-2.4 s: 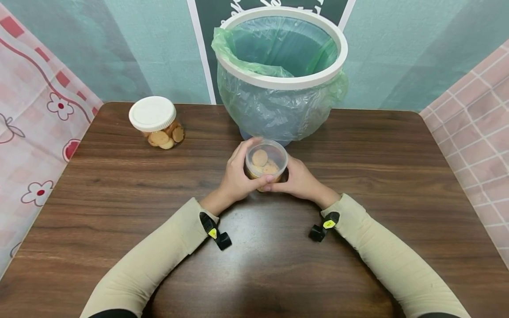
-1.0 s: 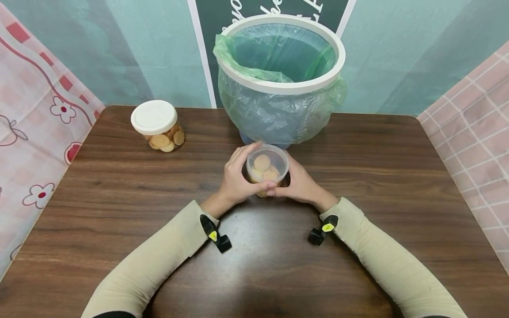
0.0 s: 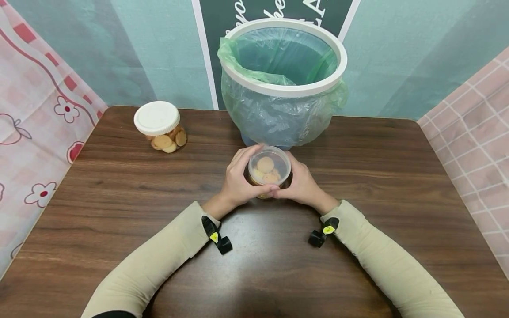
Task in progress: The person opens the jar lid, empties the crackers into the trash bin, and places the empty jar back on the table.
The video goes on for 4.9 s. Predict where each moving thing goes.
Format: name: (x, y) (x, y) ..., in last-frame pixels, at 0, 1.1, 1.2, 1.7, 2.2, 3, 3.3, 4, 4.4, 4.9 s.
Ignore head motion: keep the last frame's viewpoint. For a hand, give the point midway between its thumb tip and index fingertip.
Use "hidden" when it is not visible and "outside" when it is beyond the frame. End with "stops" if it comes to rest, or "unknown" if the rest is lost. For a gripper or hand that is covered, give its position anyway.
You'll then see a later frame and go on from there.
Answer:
round translucent plastic lid: (270, 166) (258, 160) (258, 160) (254, 159) (243, 151) stops
left hand: (274, 164) (261, 156) (260, 156) (256, 155) (247, 147) stops

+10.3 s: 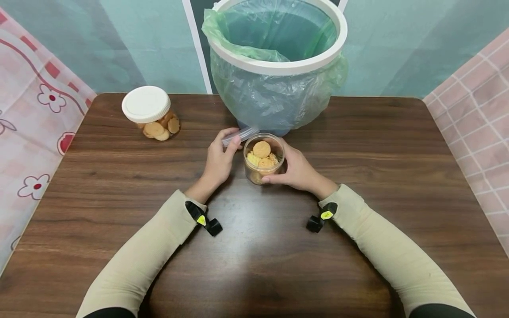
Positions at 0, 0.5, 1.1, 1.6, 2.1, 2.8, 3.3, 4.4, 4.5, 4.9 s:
round translucent plastic lid: (240, 136) (240, 136) (238, 136) (233, 136) (230, 135) (225, 135) (225, 138) (229, 145) stops
left hand: (243, 132) (243, 130) (241, 132) (236, 131) (234, 130) (229, 131) (228, 133) (233, 144) stops

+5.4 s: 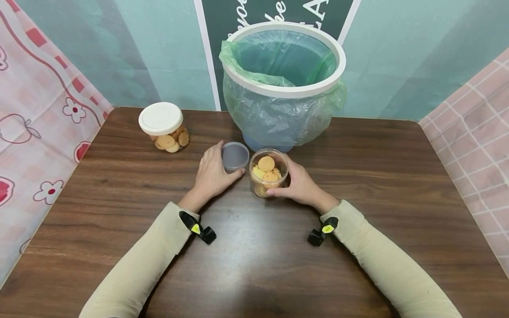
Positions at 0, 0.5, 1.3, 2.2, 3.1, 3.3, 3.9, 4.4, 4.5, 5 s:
clear plastic jar of crackers: (268, 173) (268, 173) (268, 173) (268, 175) (269, 175) (269, 175) (271, 177) (276, 180) (277, 181) (296, 188)
left hand: (236, 154) (224, 137) (206, 65) (229, 47) (238, 56) stops
right hand: (272, 172) (273, 173) (272, 174) (272, 176) (273, 176) (273, 176) (274, 179) (278, 182) (279, 183) (299, 191)

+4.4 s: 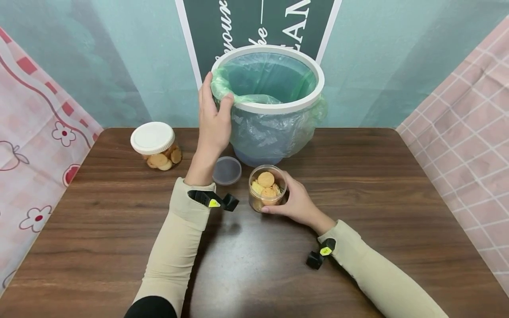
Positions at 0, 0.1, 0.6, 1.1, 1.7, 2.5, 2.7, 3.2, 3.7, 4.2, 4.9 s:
clear plastic jar of crackers: (267, 188) (269, 189) (286, 195) (327, 177) (360, 123) (368, 72) (363, 62) (349, 56) (338, 54) (331, 54) (326, 53)
right hand: (269, 190) (271, 191) (290, 197) (329, 179) (361, 126) (374, 84) (374, 75) (358, 54) (349, 51) (344, 49) (339, 45)

